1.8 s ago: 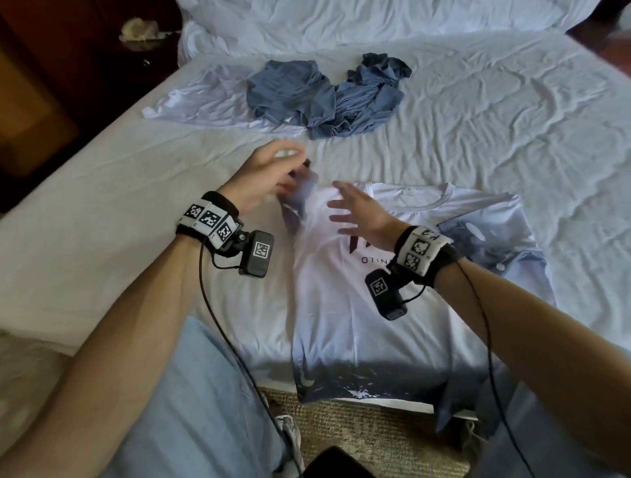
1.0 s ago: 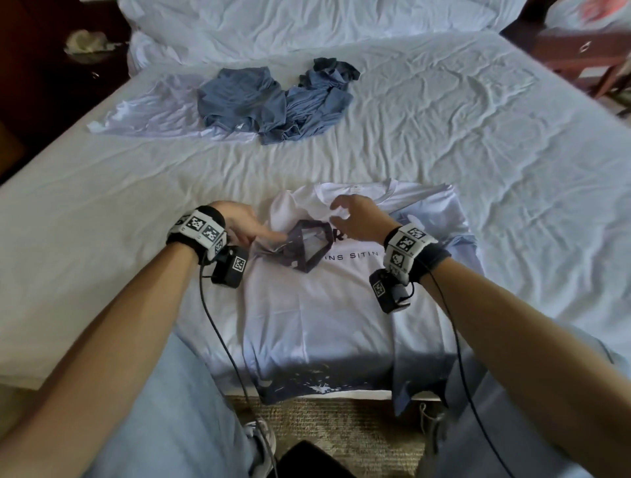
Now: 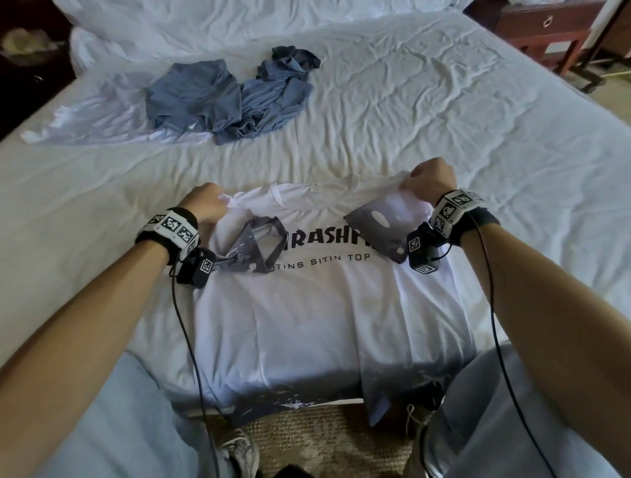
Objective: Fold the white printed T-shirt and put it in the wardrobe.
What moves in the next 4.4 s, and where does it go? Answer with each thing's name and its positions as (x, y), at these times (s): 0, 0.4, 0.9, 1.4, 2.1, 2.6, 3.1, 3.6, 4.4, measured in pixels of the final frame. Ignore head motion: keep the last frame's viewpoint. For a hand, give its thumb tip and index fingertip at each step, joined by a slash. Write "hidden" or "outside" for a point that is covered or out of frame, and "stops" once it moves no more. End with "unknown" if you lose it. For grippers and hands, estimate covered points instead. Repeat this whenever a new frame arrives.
white printed T-shirt: (327, 291) (329, 290) (321, 266) (323, 277) (319, 275) (318, 280) (321, 282) (322, 288) (321, 295)
left hand: (223, 201)/(218, 212) (227, 201)/(221, 208) (212, 164)/(210, 162) (245, 217)/(244, 219) (229, 237)/(223, 236) (193, 247)/(182, 257) (202, 276)/(196, 286) (191, 310)/(188, 315) (176, 381)/(176, 379)
right hand: (403, 178)/(409, 181) (409, 181)/(411, 184) (406, 142)/(402, 146) (353, 180)/(349, 164) (283, 219)/(270, 202) (319, 220)/(312, 201) (431, 256)/(436, 257) (455, 262)/(460, 275) (469, 372)/(474, 375)

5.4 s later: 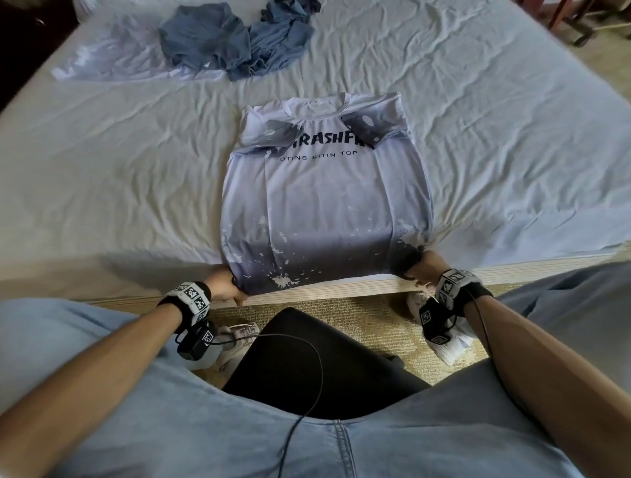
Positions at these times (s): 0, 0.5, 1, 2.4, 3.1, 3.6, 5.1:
white printed T-shirt: (323, 192) (325, 191) (325, 178) (325, 157) (321, 148) (320, 148) (325, 139)
left hand: (247, 303)/(237, 306) (257, 227)/(234, 239) (241, 179)/(249, 186) (230, 99)/(226, 113) (240, 106)/(234, 102) (252, 109)/(244, 87) (400, 158)/(411, 161)
right hand: (412, 279)/(414, 280) (375, 218)/(389, 236) (402, 164)/(393, 175) (434, 107)/(431, 113) (403, 94)/(398, 96) (391, 88)/(400, 80) (409, 74)/(394, 91)

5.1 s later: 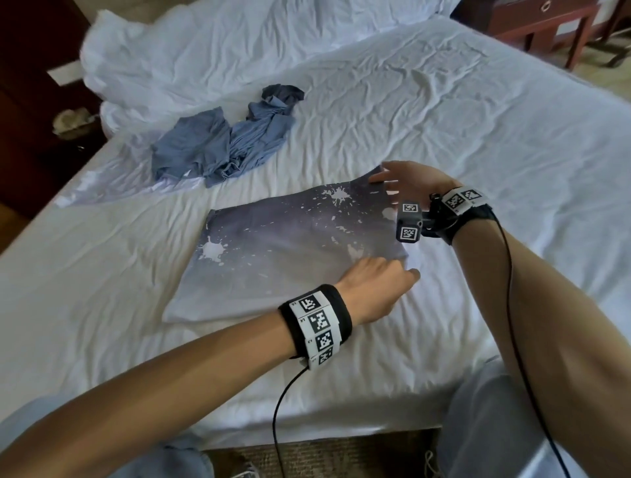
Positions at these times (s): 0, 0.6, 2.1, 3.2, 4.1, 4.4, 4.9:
white printed T-shirt: (291, 251) (325, 252) (251, 267) (257, 261) (249, 262) (250, 301) (265, 287)
left hand: (379, 282)/(396, 282) (435, 276)/(446, 269) (202, 315)/(188, 326) (245, 318)/(242, 308) (189, 283)/(201, 278) (216, 333)/(205, 338) (205, 266)/(204, 271)
right hand: (383, 165)/(370, 184) (447, 153)/(424, 173) (228, 197)/(232, 196) (294, 310)/(297, 304) (286, 296)/(291, 291) (289, 311)/(301, 311) (307, 234)/(301, 237)

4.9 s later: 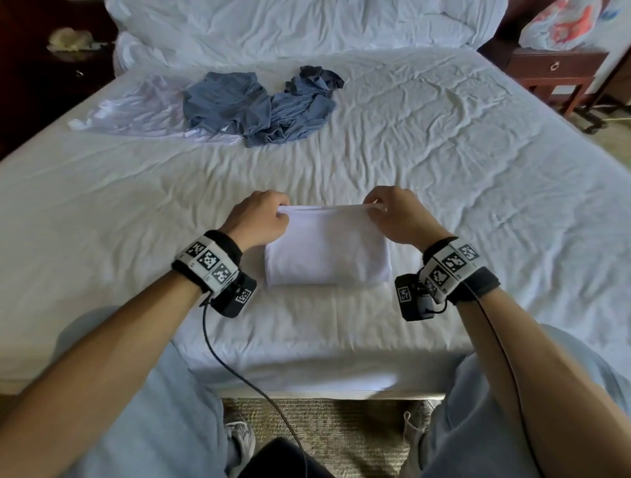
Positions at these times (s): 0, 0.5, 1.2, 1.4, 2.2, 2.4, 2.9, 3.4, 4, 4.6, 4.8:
white printed T-shirt: (327, 244) (327, 247) (330, 250) (333, 244) (287, 89) outside outside hidden hidden hidden hidden
left hand: (276, 215)/(275, 219) (280, 216)/(288, 217) (321, 255)/(319, 226) (325, 248)/(317, 209) (296, 9)/(285, 15) outside unknown
right hand: (376, 205)/(366, 207) (370, 212)/(367, 214) (357, 232)/(367, 228) (353, 219)/(351, 208) (343, 72)/(359, 59) outside unknown

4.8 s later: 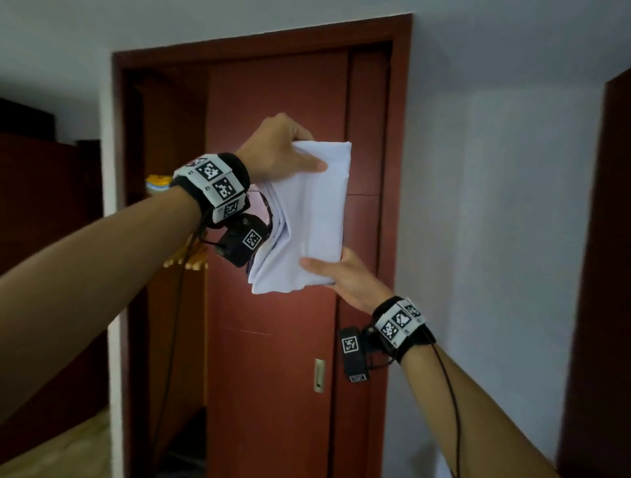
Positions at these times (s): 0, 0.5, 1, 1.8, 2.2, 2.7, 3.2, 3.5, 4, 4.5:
white printed T-shirt: (303, 217) (187, 178) (160, 180) (170, 160) (177, 171) (182, 174) (176, 177) (174, 179) (159, 180) (159, 180)
left hand: (317, 166)/(302, 169) (171, 145)/(159, 152) (134, 164)/(133, 172) (146, 160)/(148, 161) (157, 172)/(159, 174) (164, 172)/(158, 168) (177, 180)/(180, 180) (175, 181)/(179, 180) (168, 168)/(172, 172) (207, 195)/(208, 200)
right hand: (298, 261)/(299, 247) (203, 204)/(206, 201) (180, 178)/(183, 177) (177, 154)/(186, 149) (182, 168)/(193, 162) (185, 173)/(184, 170) (197, 185)/(200, 186) (181, 179)/(188, 177) (170, 166)/(175, 169) (211, 193)/(211, 196)

